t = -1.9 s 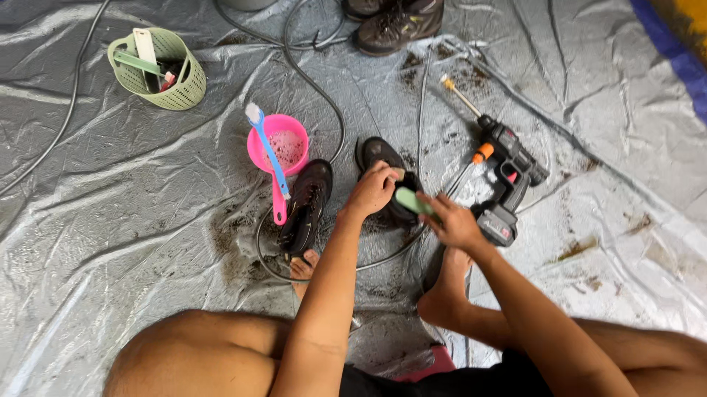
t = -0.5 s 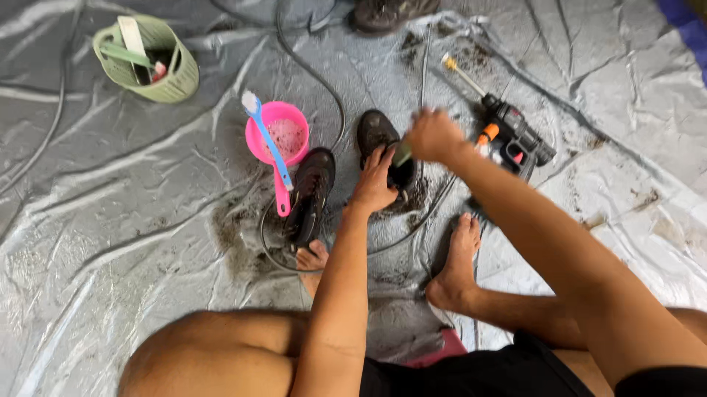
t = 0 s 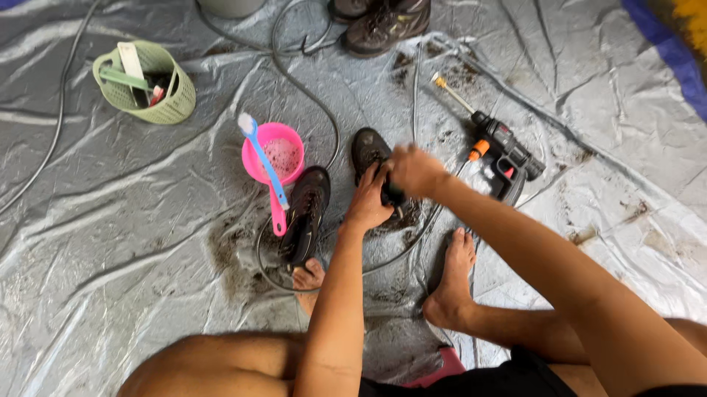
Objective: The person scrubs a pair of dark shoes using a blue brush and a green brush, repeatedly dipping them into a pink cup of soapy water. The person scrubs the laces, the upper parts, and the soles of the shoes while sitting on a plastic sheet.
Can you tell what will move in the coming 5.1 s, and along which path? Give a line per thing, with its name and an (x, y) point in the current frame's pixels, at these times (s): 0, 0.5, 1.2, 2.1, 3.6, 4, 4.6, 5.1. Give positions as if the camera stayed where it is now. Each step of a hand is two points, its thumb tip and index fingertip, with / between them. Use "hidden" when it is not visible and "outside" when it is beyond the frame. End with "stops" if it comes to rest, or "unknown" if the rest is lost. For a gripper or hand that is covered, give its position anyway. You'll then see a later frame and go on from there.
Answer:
light green scrub brush: (395, 184) (403, 169) (395, 191) (381, 193) (415, 217) (405, 188) (412, 177) (433, 187)
dark brown hiking boot: (377, 165) (382, 174) (379, 170) (380, 171) (379, 180) (380, 181) (382, 180) (380, 173)
left hand: (390, 205)/(390, 161) (392, 214)/(386, 163) (384, 174)/(388, 161) (378, 168)/(381, 160) (398, 229)/(383, 176) (399, 228)/(385, 176) (399, 228)/(384, 177) (396, 178)/(393, 181)
right hand: (412, 171)/(412, 174) (417, 176)/(420, 173) (403, 199)/(401, 198) (382, 220)/(375, 211) (434, 225)/(421, 200) (428, 201)/(412, 184) (431, 195)/(417, 174) (432, 220)/(432, 191)

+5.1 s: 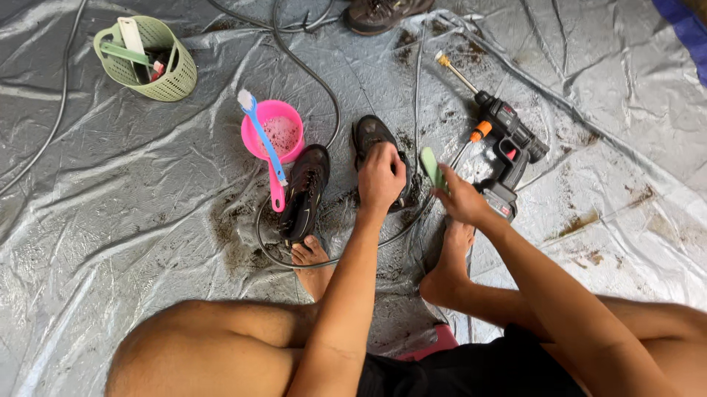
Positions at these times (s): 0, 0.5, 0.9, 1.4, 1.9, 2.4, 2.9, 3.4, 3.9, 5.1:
light green scrub brush: (433, 170) (408, 171) (389, 172) (394, 172) (388, 169) (392, 142) (355, 142) hidden hidden (376, 147)
dark brown hiking boot: (379, 154) (381, 161) (381, 163) (381, 165) (381, 165) (378, 156) (374, 158) (381, 147) (376, 142) (376, 122)
left hand: (395, 160)/(392, 162) (383, 163)/(388, 156) (382, 159)/(388, 154) (380, 159)/(386, 154) (373, 156)/(378, 153) (419, 180)/(414, 176) (412, 191)/(405, 199) (390, 168)/(389, 165) (373, 144)/(372, 143) (342, 142)/(366, 137)
right hand: (432, 204)/(432, 174) (398, 170)/(392, 168) (405, 166)/(400, 165) (412, 175)/(411, 171) (409, 164)/(406, 163) (408, 151)/(408, 144) (357, 153)/(359, 135) (299, 140)/(301, 135) (292, 135)/(298, 134) (383, 171)/(385, 148)

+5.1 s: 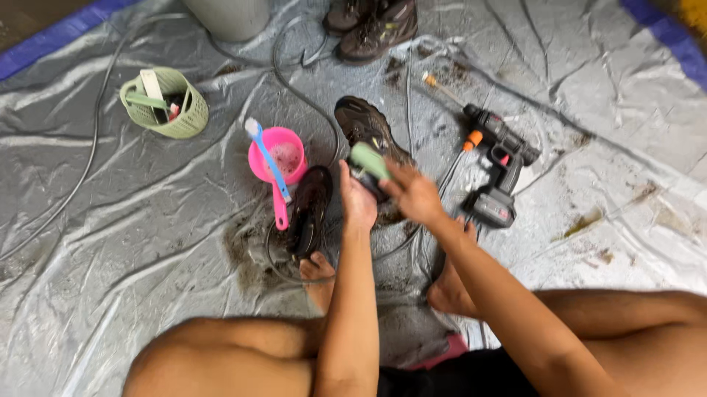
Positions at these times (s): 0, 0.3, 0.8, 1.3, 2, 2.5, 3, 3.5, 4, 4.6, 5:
light green scrub brush: (372, 163) (377, 171) (389, 193) (389, 199) (387, 198) (395, 200) (391, 187) (378, 197) (358, 189) (376, 157) (368, 168)
dark brown hiking boot: (372, 141) (364, 163) (368, 169) (369, 175) (368, 174) (370, 176) (358, 167) (360, 171) (358, 172) (361, 164) (357, 166)
left hand: (342, 162)/(364, 156) (355, 170)/(364, 168) (371, 185)/(361, 186) (386, 222)/(359, 185) (377, 215)/(357, 185) (374, 229)/(365, 185) (374, 204)/(351, 171) (371, 214)/(351, 180) (353, 200)/(350, 204) (361, 186)/(351, 187) (357, 188)/(348, 188)
right hand: (381, 185)/(382, 163) (384, 189)/(386, 169) (396, 210)/(399, 194) (395, 214)/(400, 197) (390, 217)/(396, 199) (393, 220)/(398, 203) (388, 208)/(392, 188) (389, 212)/(392, 192) (376, 198)/(367, 181) (383, 176)/(383, 160) (375, 184)/(371, 172)

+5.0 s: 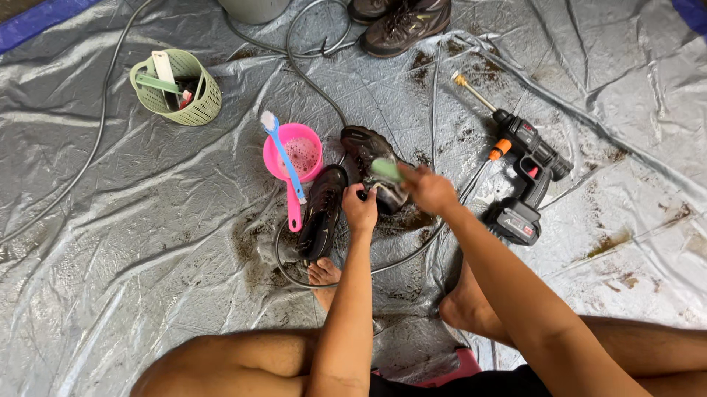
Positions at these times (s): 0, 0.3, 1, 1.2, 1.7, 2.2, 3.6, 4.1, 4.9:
light green scrub brush: (389, 170) (397, 156) (430, 187) (424, 187) (427, 188) (428, 195) (428, 168) (406, 198) (432, 177)
dark brown hiking boot: (376, 164) (378, 164) (393, 158) (396, 158) (390, 154) (391, 153) (385, 159) stops
left hand: (373, 188)/(364, 187) (377, 186)/(367, 183) (403, 184)/(396, 160) (403, 183)/(397, 160) (402, 182)/(395, 159) (404, 180)/(395, 158) (393, 193)/(385, 174) (388, 199)/(382, 183) (396, 205)/(384, 181)
right hand: (396, 188)/(392, 174) (401, 176)/(402, 160) (419, 201)/(430, 184) (417, 202)/(427, 184) (420, 204)/(430, 190) (425, 208)/(436, 189) (429, 199)/(426, 174) (414, 222)/(410, 201) (428, 209)/(426, 184)

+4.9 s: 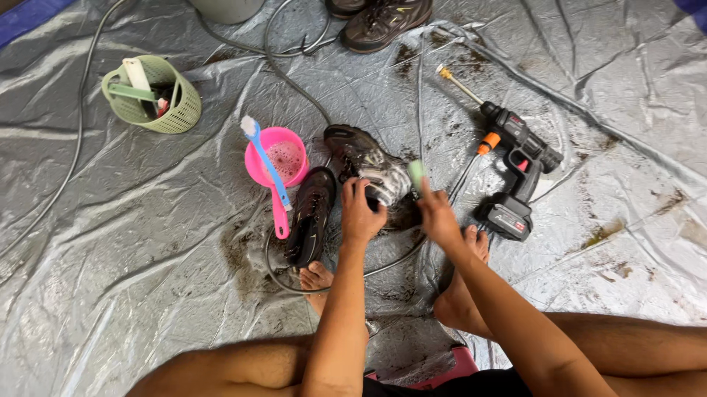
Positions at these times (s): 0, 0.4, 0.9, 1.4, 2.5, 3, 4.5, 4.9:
light green scrub brush: (418, 176) (387, 170) (411, 177) (385, 155) (357, 152) (374, 146) (382, 140) (383, 145)
dark brown hiking boot: (368, 165) (357, 169) (359, 161) (361, 142) (366, 156) (370, 157) (367, 160) (365, 161)
left hand: (382, 207)/(368, 182) (395, 205)/(350, 177) (389, 200)/(354, 169) (364, 183)/(343, 140) (350, 185)/(332, 151) (355, 168)/(345, 160) (351, 172)/(342, 160) (349, 174)/(343, 163)
right hand: (414, 210)/(412, 184) (400, 197)/(392, 174) (415, 204)/(412, 179) (396, 175)/(390, 153) (377, 182)/(359, 155) (384, 172)/(375, 149) (396, 172)/(380, 147) (395, 180)/(378, 158)

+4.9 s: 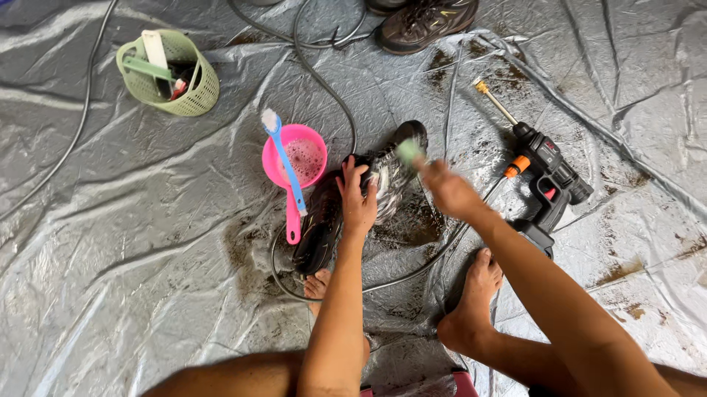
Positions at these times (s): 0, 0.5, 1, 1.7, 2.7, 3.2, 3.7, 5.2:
light green scrub brush: (412, 154) (418, 148) (410, 148) (418, 148) (421, 142) (421, 161) (421, 160) (407, 173)
left hand: (372, 180)/(368, 168) (374, 177)/(371, 160) (382, 196)/(379, 160) stops
right hand: (420, 193)/(405, 167) (422, 172)/(418, 147) (422, 179)/(414, 153) (431, 182)/(418, 157) (431, 169)/(414, 148) (427, 200)/(411, 174) (431, 200)/(409, 177) (433, 190)/(412, 170)

